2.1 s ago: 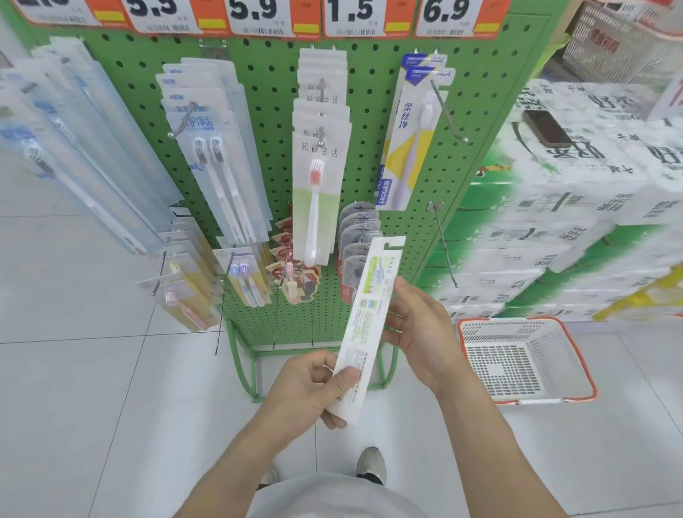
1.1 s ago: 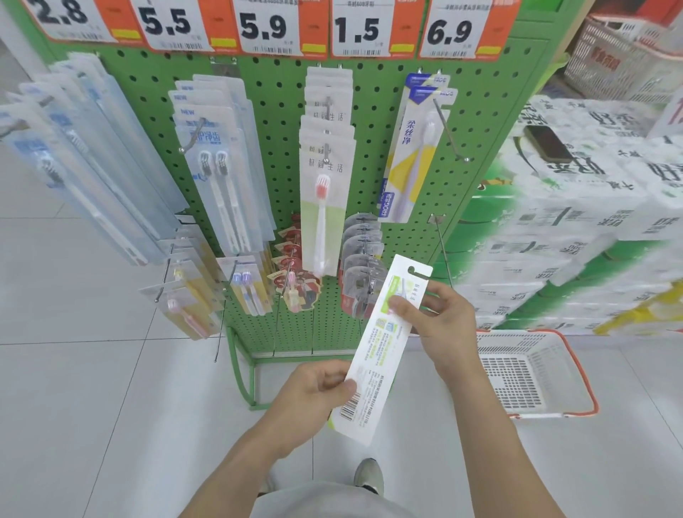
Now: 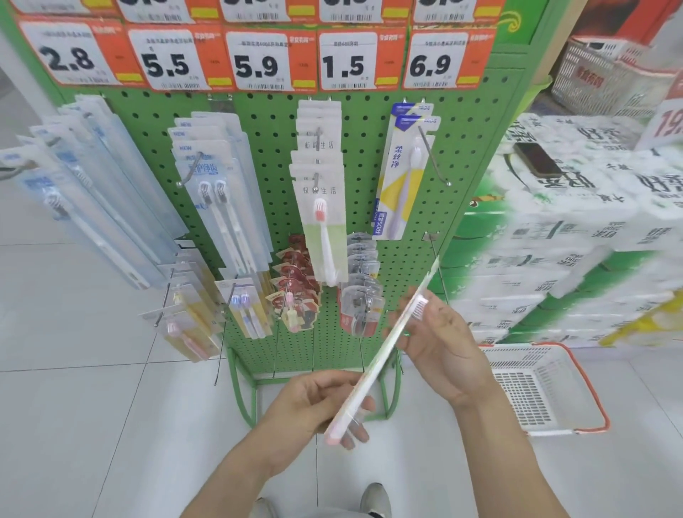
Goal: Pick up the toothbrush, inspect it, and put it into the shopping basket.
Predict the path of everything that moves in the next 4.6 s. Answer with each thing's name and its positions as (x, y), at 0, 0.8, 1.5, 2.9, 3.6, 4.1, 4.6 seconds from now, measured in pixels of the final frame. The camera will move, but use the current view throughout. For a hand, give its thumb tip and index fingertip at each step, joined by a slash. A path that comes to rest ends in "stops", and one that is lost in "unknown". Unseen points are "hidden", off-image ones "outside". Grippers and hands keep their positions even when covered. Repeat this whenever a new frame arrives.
pink toothbrush pack: (383, 352) (399, 252) (363, 213) (347, 202) (339, 208) hidden hidden
left hand: (356, 388)/(371, 381) (332, 307)/(332, 293) (304, 192)/(315, 186) (292, 186)/(306, 184) (297, 184)/(299, 170) (302, 183)/(301, 167) (299, 182)/(297, 164)
right hand: (422, 306)/(397, 293) (385, 253)/(396, 230) (359, 191)/(369, 174) (357, 145)/(346, 136) (350, 125)/(329, 124) (339, 121)/(332, 114) (355, 105)/(333, 95)

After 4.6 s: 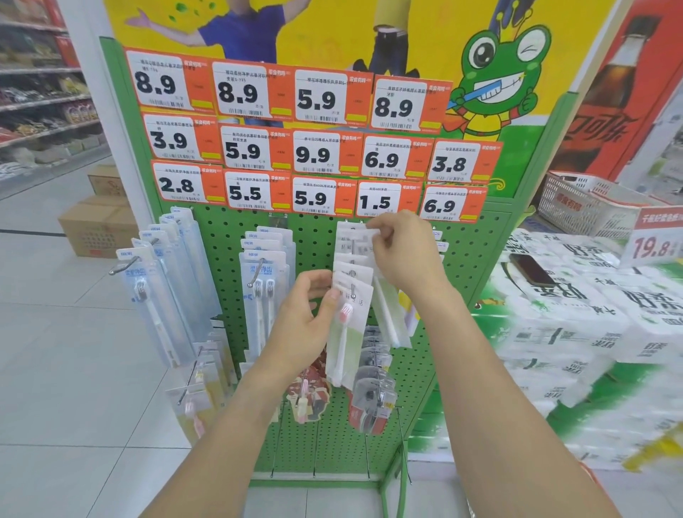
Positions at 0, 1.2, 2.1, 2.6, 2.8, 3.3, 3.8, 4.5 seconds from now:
blue toothbrush pack: (388, 294) (369, 496) (367, 470) (384, 460) (384, 459) (382, 453) (387, 470) (387, 475)
left hand: (337, 288)/(337, 274) (349, 500)/(364, 499) (354, 516)/outside (368, 503)/outside (367, 503)/outside (373, 476)/(397, 510) (374, 506)/(368, 512) (359, 503)/(381, 506)
right hand: (383, 233)/(366, 224) (403, 399)/(403, 387) (381, 408)/(369, 404) (399, 396)/(388, 403) (405, 391)/(392, 401) (407, 391)/(394, 380) (399, 403)/(392, 398) (429, 395)/(402, 398)

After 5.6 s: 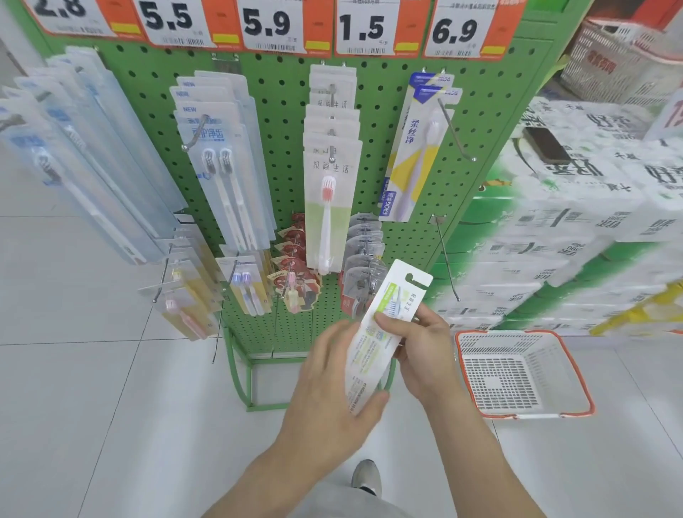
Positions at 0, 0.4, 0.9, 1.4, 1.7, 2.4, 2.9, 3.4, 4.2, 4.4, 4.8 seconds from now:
blue toothbrush pack: (380, 336) (375, 313) (372, 324) (388, 292) (402, 221) (372, 165) (345, 183) hidden hidden hidden hidden
left hand: (385, 390)/(364, 323) (349, 366)/(371, 316) (365, 346)/(367, 319) (372, 343)/(376, 342) (340, 219)/(293, 175) (371, 178)/(310, 112) (369, 188)/(315, 115) (385, 195)/(303, 96) (373, 171)/(307, 87) stops
right hand: (374, 321)/(378, 301) (389, 316)/(378, 283) (387, 297)/(393, 271) (392, 274)/(392, 254) (393, 227)/(399, 202) (365, 158)/(367, 129) (339, 161)/(334, 123) (368, 136)/(349, 127) (344, 86)/(331, 82) (348, 74)/(334, 69) (366, 75)/(344, 58)

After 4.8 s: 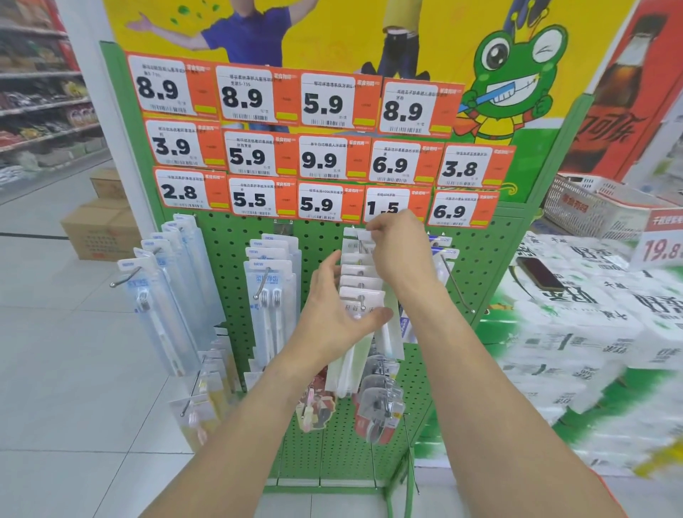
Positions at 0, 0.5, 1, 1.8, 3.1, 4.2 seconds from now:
blue toothbrush pack: (388, 299) (403, 296) (436, 333) outside (397, 469) (379, 472)
left hand: (390, 311)/(343, 251) (396, 311)/(334, 250) (351, 372)/(368, 374) (357, 450)/(375, 445) (364, 502)/outside outside
right hand: (386, 240)/(370, 227) (408, 217)/(395, 208) (479, 264)/(477, 258) (375, 429)/(369, 427) (414, 418)/(415, 406) (411, 406)/(392, 401)

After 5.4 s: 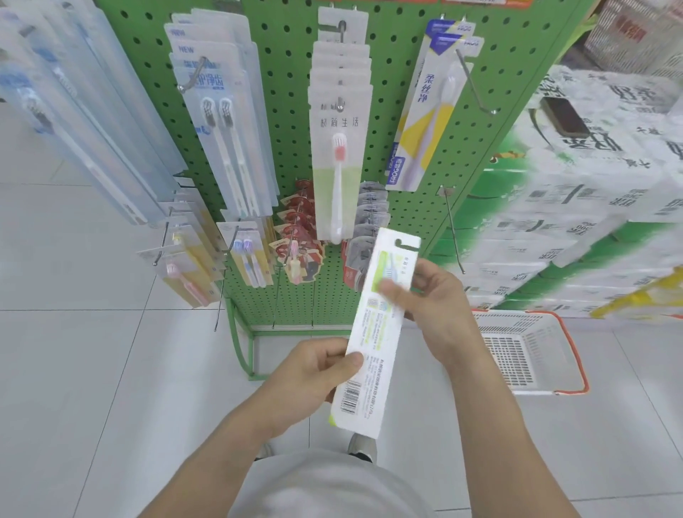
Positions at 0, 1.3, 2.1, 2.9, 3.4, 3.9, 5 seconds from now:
blue toothbrush pack: (376, 331) (385, 308) (434, 176) (387, 98) (381, 104) (352, 78) hidden
left hand: (359, 354)/(374, 359) (365, 294)/(366, 291) (336, 179)/(333, 155) (369, 65)/(362, 41) (368, 63)/(357, 51) (340, 38)/outside (340, 19)/(353, 30)
right hand: (378, 289)/(384, 267) (375, 290)/(392, 240) (430, 176)/(454, 138) (389, 100)/(405, 31) (377, 87)/(390, 21) (361, 88)/(356, 40) (377, 30)/(354, 30)

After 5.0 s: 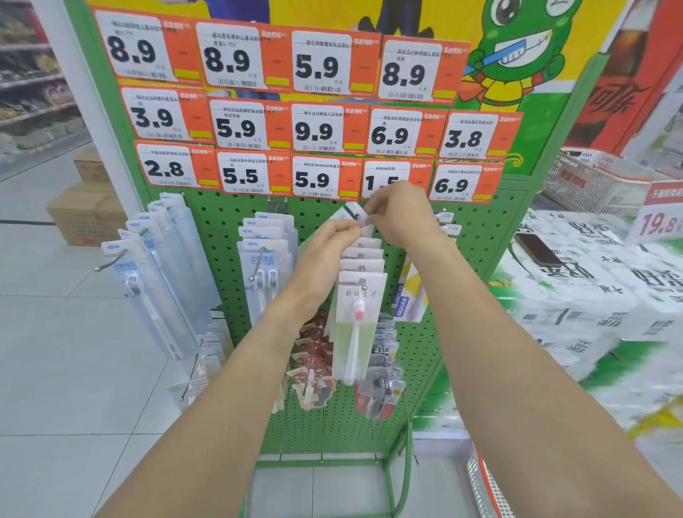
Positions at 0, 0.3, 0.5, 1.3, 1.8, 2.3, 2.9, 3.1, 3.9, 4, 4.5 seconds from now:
yellow-green toothbrush pack: (333, 233) (377, 246) (394, 262) (388, 260) (438, 293) (421, 509) (366, 509) (343, 492) (306, 461) (301, 460) (294, 457)
left hand: (363, 227)/(369, 227) (365, 227)/(369, 226) (365, 228)/(368, 228) (370, 223)/(370, 223) (402, 235)/(401, 203) (405, 425)/(415, 423) (327, 441)/(328, 443) (297, 431)/(303, 431) (275, 443)/(288, 437) (265, 438)/(280, 433) (278, 436)/(273, 437)
right hand: (383, 215)/(366, 214) (385, 203)/(365, 205) (395, 204)/(370, 198) (411, 200)/(406, 198) (488, 205)/(496, 194) (425, 398)/(428, 385) (356, 498)/(352, 493) (346, 511)/(341, 507) (339, 509)/(347, 512) (341, 515)/(346, 515) (333, 515)/(345, 490)

